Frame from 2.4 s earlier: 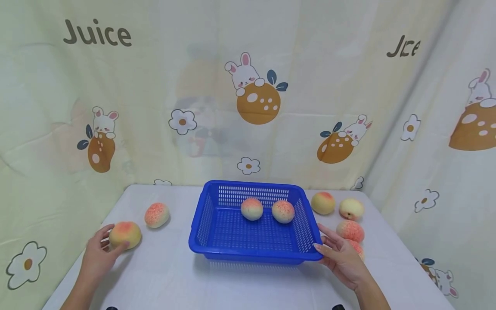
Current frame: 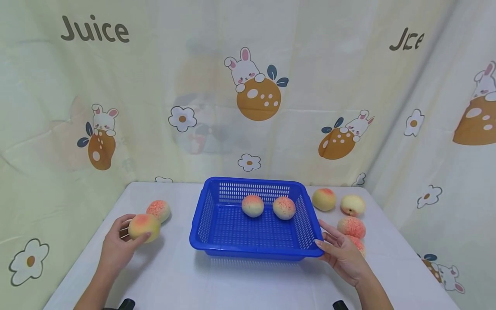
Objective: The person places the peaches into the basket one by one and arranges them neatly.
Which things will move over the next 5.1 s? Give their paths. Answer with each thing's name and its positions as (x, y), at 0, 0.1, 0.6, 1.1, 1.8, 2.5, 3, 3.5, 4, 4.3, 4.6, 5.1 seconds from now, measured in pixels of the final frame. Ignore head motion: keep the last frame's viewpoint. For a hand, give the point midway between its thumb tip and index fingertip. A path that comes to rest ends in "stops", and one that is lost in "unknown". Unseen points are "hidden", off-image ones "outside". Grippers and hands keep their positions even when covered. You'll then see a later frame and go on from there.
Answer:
yellow peach with red blush: (144, 227) (146, 226) (153, 218) (161, 212) (174, 201) (188, 189) (201, 187) (211, 187) (219, 191) (221, 192) (222, 195) (226, 199)
left hand: (155, 221) (156, 220) (163, 211) (172, 202) (187, 193) (201, 184) (213, 183) (222, 183) (230, 187) (233, 189) (234, 192) (238, 197)

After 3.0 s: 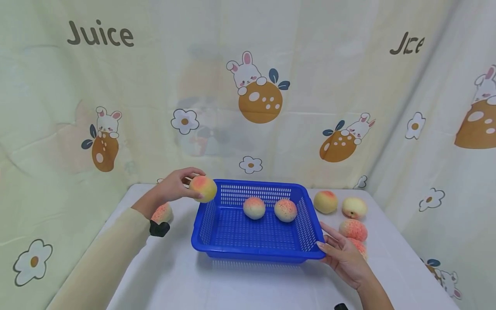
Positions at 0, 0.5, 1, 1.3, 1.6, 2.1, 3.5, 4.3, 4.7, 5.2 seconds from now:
yellow peach with red blush: (203, 189) (213, 189) (221, 193) (223, 194) (224, 197) (228, 201) (226, 208) stops
left hand: (215, 184) (224, 185) (232, 189) (235, 191) (236, 194) (240, 198) (237, 201) (222, 202) (213, 204) (196, 207)

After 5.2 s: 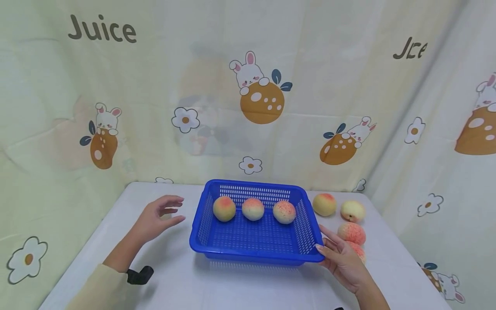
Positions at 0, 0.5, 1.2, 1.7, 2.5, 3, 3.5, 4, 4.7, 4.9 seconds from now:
left hand: (195, 206) (178, 208) (170, 204) (170, 204) (172, 205) (171, 206) (171, 207) (171, 209) (174, 208) (176, 208)

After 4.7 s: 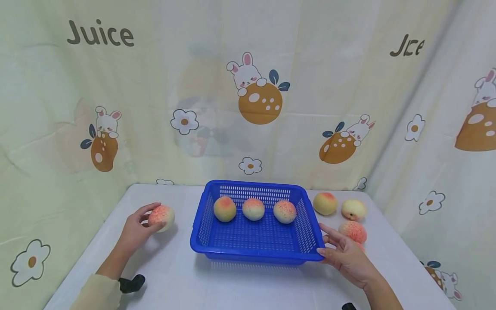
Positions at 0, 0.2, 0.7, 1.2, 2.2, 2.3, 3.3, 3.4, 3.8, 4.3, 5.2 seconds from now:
cream peach with red speckles: (161, 219) (164, 217) (168, 217) (172, 217) (196, 215) (201, 214) (238, 219) (242, 219) (254, 220) (270, 221) (283, 223)
left hand: (174, 210) (176, 210) (181, 210) (184, 209) (208, 207) (213, 206) (249, 211) (252, 211) (266, 211) (280, 211) (292, 214)

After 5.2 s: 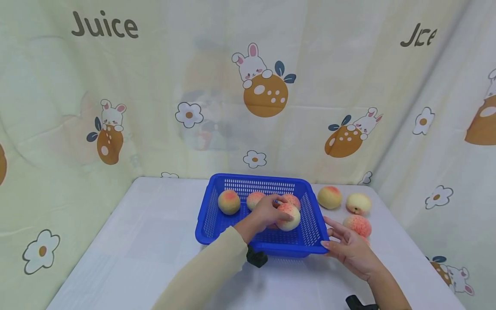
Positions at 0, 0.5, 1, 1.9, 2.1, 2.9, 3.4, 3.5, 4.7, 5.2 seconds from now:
left hand: (296, 209) (298, 211) (300, 212) (301, 215) (301, 216) (298, 214) (293, 206) (291, 205) (242, 197) (214, 199)

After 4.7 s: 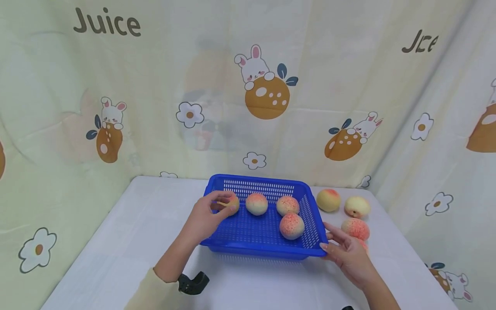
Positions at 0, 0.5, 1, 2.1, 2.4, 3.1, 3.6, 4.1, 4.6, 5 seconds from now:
pink speckled peach: (361, 246) (361, 246) (361, 246) (361, 246) (361, 246) (354, 252) stops
left hand: (242, 199) (213, 200) (207, 207) (210, 214) stops
right hand: (327, 229) (330, 231) (343, 232) (363, 234) (364, 235) (357, 239) stops

